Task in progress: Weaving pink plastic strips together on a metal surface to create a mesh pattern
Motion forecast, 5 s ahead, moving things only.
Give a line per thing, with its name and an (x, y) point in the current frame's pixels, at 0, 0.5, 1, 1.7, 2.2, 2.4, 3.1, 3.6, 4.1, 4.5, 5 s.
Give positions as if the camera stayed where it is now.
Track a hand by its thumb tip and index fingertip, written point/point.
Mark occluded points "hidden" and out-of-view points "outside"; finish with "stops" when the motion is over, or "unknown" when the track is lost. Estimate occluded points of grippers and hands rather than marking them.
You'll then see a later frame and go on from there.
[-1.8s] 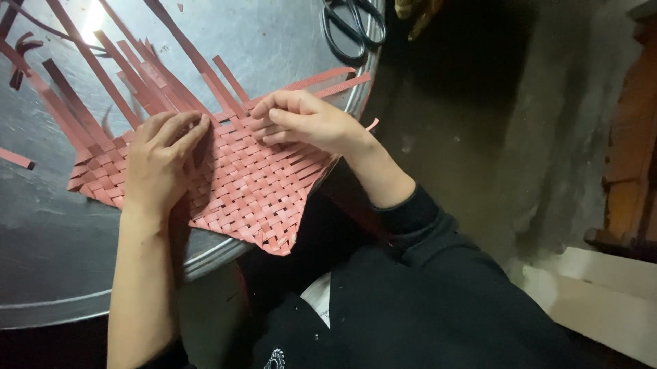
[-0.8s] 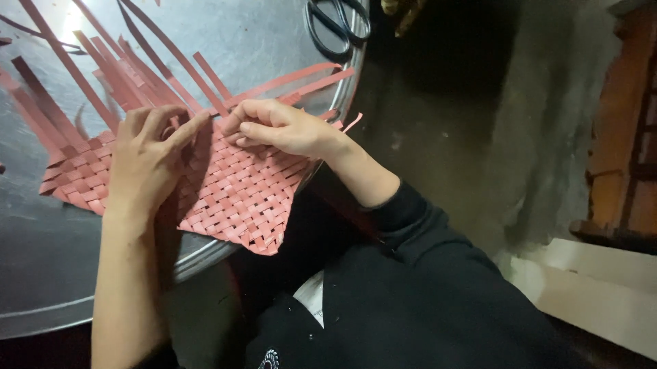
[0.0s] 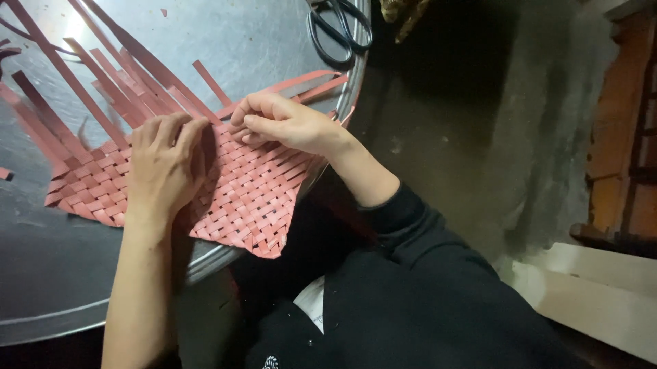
pink woven mesh panel: (214, 187) (214, 188) (216, 186) (209, 184) (208, 185) (206, 182) (199, 181) (197, 178) stops
left hand: (197, 147)/(206, 123) (195, 149)/(210, 122) (199, 147)/(211, 119) (234, 154)/(198, 123) (118, 142)/(116, 123) (122, 138)/(128, 122) (151, 136)/(142, 126) (145, 144)/(147, 129) (152, 137)/(146, 123) (151, 138)/(149, 125) (152, 130)/(159, 129)
right hand: (248, 119)/(230, 123) (264, 111)/(250, 114) (252, 144)/(245, 132) (251, 164)/(227, 105) (255, 159)/(236, 115) (258, 157)/(235, 110) (221, 123)/(208, 133) (215, 105)/(202, 107) (230, 101)/(215, 118) (233, 98)/(213, 109) (208, 96)/(205, 107)

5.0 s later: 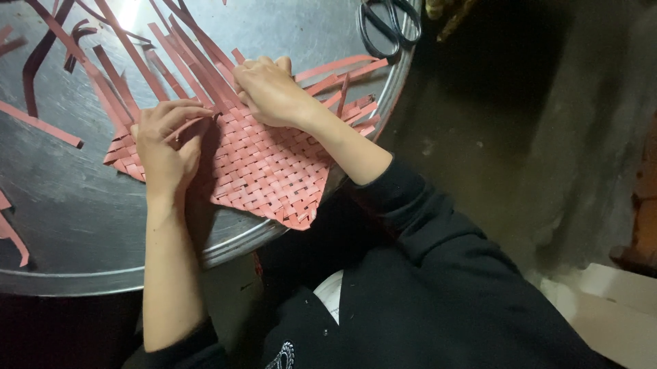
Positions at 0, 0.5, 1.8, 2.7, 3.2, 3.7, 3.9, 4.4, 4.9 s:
left hand: (205, 117)/(212, 116) (206, 113)/(199, 123) (204, 113)/(201, 110) (207, 111)/(199, 110) (206, 113)/(200, 112) (209, 113)/(202, 113) (210, 112)/(202, 114) (209, 113)/(203, 112) (207, 114)/(199, 108)
right hand: (250, 89)/(247, 98) (249, 103)/(235, 100) (219, 85)/(218, 79) (198, 54)/(197, 62) (208, 55)/(150, 11) (190, 37)/(161, 23) (187, 30)/(162, 20) (174, 21)/(156, 10) (162, 109)/(159, 123)

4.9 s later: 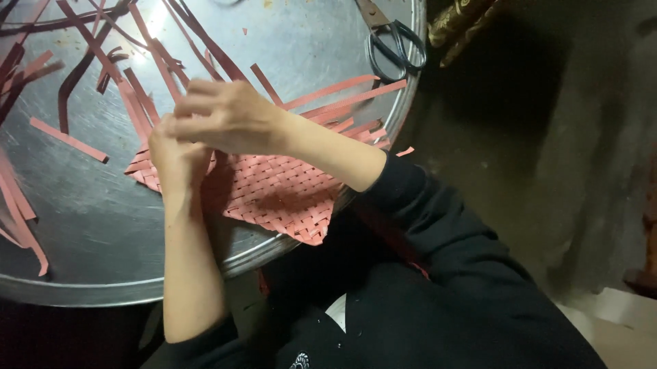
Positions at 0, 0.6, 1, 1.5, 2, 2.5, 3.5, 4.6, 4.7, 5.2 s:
pink woven mesh panel: (246, 178) (248, 175) (247, 175) (246, 173) (263, 187) (324, 219) (256, 178) stops
left hand: (222, 129)/(215, 123) (222, 128)/(215, 119) (221, 129)/(217, 114) (221, 132)/(217, 113) (231, 138)/(225, 123) (299, 181)/(295, 174) (156, 164)/(127, 133) outside outside outside
right hand: (183, 123)/(180, 136) (213, 104)/(209, 98) (221, 117)/(216, 113) (291, 265)/(304, 286) (320, 273)/(319, 267) (338, 256)/(338, 252) (220, 159)/(195, 138) (247, 108)/(229, 111) (245, 111)/(238, 114) (222, 133)/(228, 133)

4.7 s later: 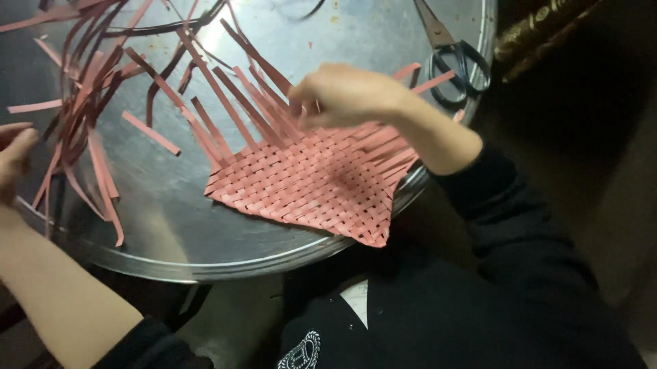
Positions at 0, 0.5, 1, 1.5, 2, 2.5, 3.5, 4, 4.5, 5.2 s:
long pink plastic strip: hidden (52, 126) (188, 33) (246, 97) (228, 134) (229, 118) (226, 120) (240, 112) (316, 55) (316, 58)
left hand: (34, 132)/(34, 127) (43, 109)/(40, 105) (234, 59)/(238, 52) (258, 148)/(252, 127) (266, 146)/(257, 134) (267, 146)/(261, 133) (270, 147)/(260, 135) (273, 149)/(266, 134) (247, 149)/(245, 123) (258, 150)/(262, 143)
right hand: (303, 124)/(296, 125) (279, 141)/(284, 140) (288, 89)/(278, 109) (297, 95)/(280, 96) (268, 127)/(273, 120) (273, 126)/(275, 129) (285, 131)/(275, 123) (281, 134)/(278, 122) (316, 56)/(315, 47) (320, 56)/(327, 34)

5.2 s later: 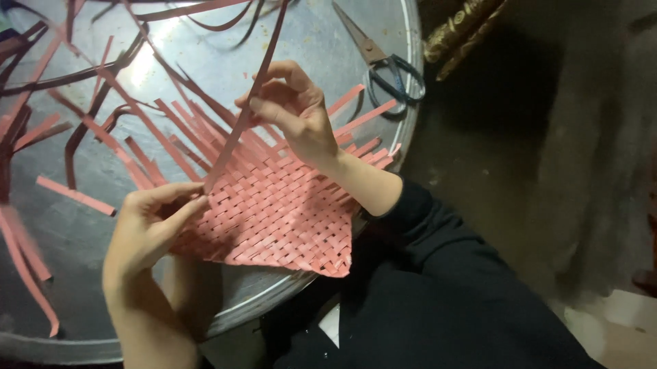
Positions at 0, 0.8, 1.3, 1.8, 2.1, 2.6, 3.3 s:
long pink plastic strip: (250, 103) (254, 129) (274, 144) stops
left hand: (206, 202)/(209, 193) (199, 204)/(199, 201) (197, 206)/(185, 187) (203, 204)/(191, 188) (201, 204)/(193, 188) (200, 207)/(188, 183) (196, 194)/(193, 190)
right hand: (253, 104)/(256, 83) (236, 158)/(225, 156) (215, 178)/(208, 173) (209, 178)/(201, 181) (211, 167)/(202, 168) (203, 181)/(203, 178) (212, 174)/(204, 182)

